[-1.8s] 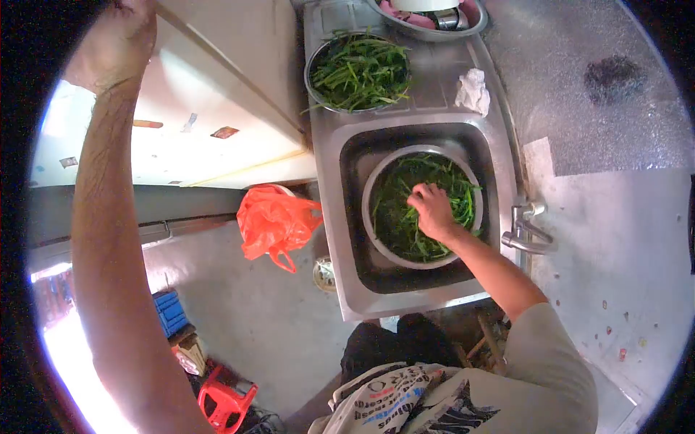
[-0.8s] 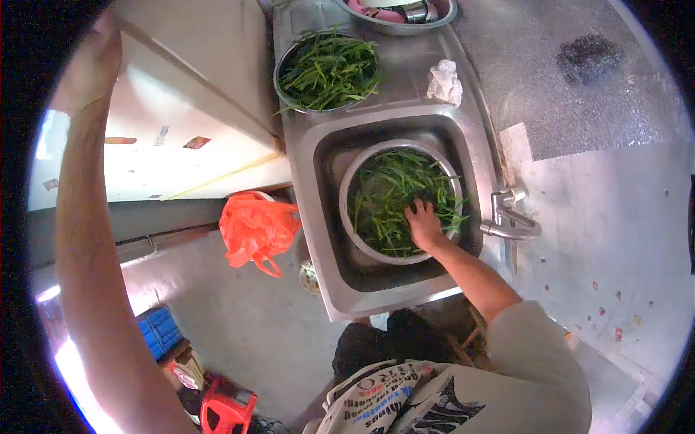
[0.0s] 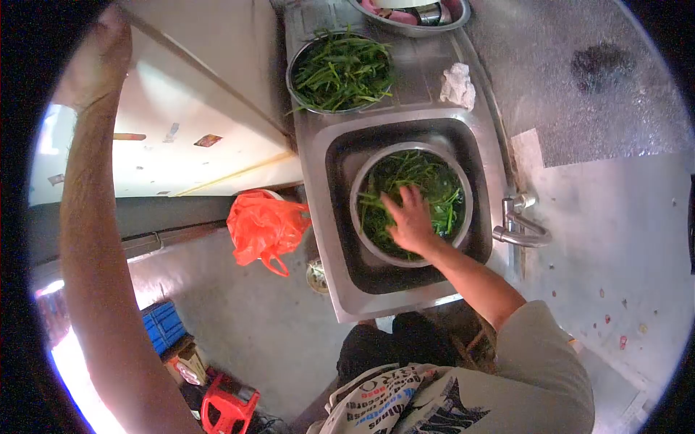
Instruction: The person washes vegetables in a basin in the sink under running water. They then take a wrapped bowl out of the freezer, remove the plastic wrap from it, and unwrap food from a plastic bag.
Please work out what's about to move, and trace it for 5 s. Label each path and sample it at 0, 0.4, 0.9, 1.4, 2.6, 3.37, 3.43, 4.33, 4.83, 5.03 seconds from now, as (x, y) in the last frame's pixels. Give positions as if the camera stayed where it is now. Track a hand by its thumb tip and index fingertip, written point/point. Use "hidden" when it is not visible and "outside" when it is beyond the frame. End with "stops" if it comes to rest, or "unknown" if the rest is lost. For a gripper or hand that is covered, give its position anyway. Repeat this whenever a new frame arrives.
large bunch of leafy greens: (413, 197) (413, 201) (410, 199) (412, 198) (418, 189) (416, 195) (416, 194) (421, 174) (425, 157) (421, 120)
right hand: (396, 227)/(388, 196) (409, 204)/(407, 172) (407, 178)/(408, 155) (412, 219)/(411, 190) (430, 206)/(431, 181) (433, 189)/(434, 174) (434, 186)/(434, 172) unknown

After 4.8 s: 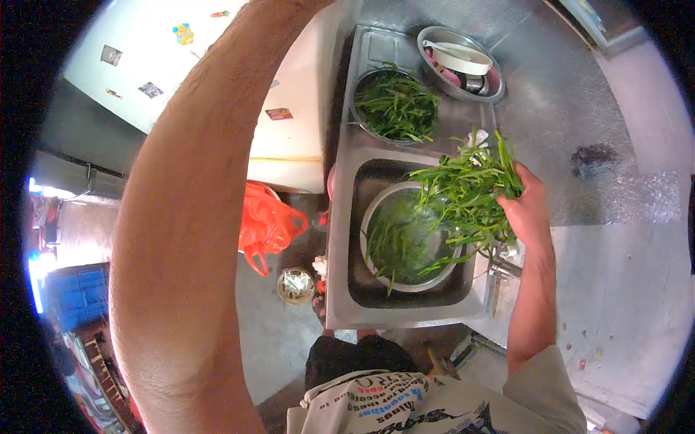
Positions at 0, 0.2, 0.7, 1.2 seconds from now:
large bunch of leafy greens: (469, 195) (481, 170) (411, 95) (397, 100)
right hand: (501, 190)/(504, 168) (514, 164)/(516, 137) (432, 70)/(430, 56) (386, 116)/(394, 88)

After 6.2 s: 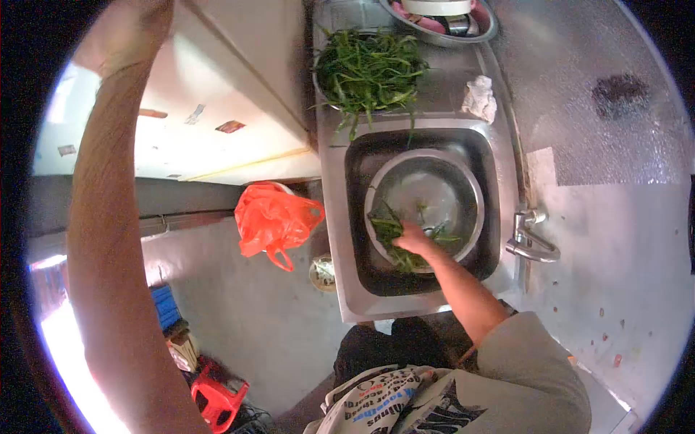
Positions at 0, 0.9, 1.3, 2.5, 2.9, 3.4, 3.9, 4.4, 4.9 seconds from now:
small bunch of leafy greens: (400, 239) (436, 246) (409, 216) (436, 216) (404, 105) (366, 76) hidden hidden hidden
right hand: (394, 241)/(394, 221) (434, 240)/(433, 229) (406, 217)/(400, 201) (437, 217)/(444, 200) (397, 106)/(414, 82) (340, 67)/(366, 38) (342, 61)/(365, 39) (349, 17)/(359, 17) (332, 3)/outside

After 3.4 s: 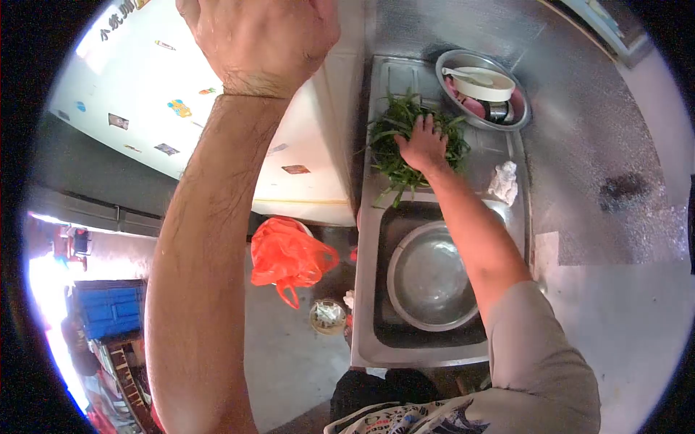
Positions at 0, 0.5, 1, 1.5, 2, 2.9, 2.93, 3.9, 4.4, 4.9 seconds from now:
right hand: (398, 137)/(424, 114) (403, 133)/(423, 114) (419, 94)/(425, 95) (413, 80)/(415, 76) (473, 166)/(471, 161) (440, 156)/(447, 151) (440, 157)/(445, 152) (439, 192)/(439, 177) (406, 207)/(399, 193) (405, 179)/(408, 162)

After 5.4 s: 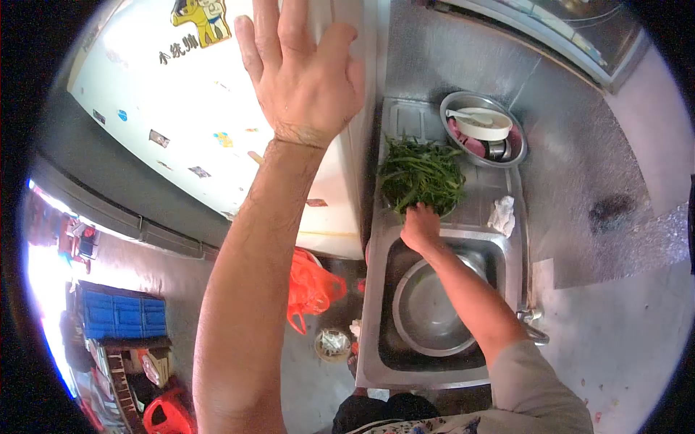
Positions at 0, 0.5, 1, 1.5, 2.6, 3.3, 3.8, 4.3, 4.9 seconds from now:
left hand: (339, 39)/(353, 34) (341, 52)/(357, 35) (341, 45)/(359, 31) (347, 44)/(356, 29) (319, 39)/(320, 22) (323, 38)/(325, 18) (339, 51)/(349, 32) (332, 40)/(344, 31) (329, 32)/(339, 32)
right hand: (409, 222)/(412, 214) (421, 227)/(421, 220) (436, 246)/(434, 245) (447, 303)/(447, 299) (472, 282)/(472, 280) (442, 316)/(445, 313) (457, 218)/(458, 212) (463, 171)/(457, 163) (439, 165)/(450, 144)

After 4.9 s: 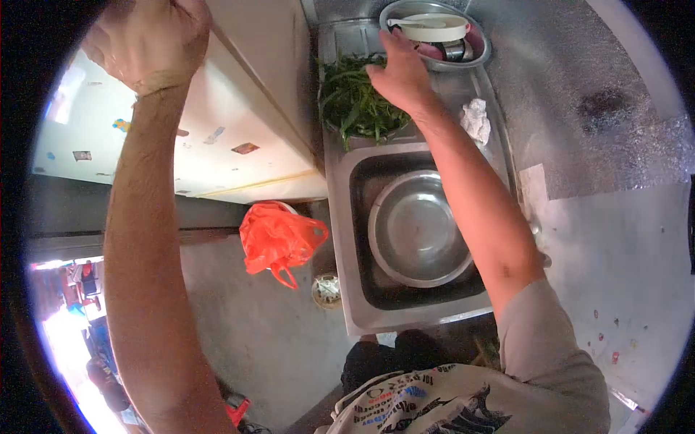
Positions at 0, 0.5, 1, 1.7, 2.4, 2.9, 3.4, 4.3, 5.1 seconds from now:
steel basin: (425, 228) (425, 228) (425, 228) (425, 228) (422, 228) (424, 231) (427, 241) (409, 217) (418, 245)
left hand: outside outside outside outside outside outside (264, 121)/(273, 72) (378, 323)/(360, 301) (392, 300)/(386, 285)
right hand: (374, 69)/(383, 43) (441, 237)/(441, 231) (426, 204)/(426, 198) (462, 210)/(462, 201) (453, 269)/(454, 265) (453, 270)/(453, 268) (457, 271)/(453, 275) (454, 301)/(424, 295) (480, 286)/(475, 284)

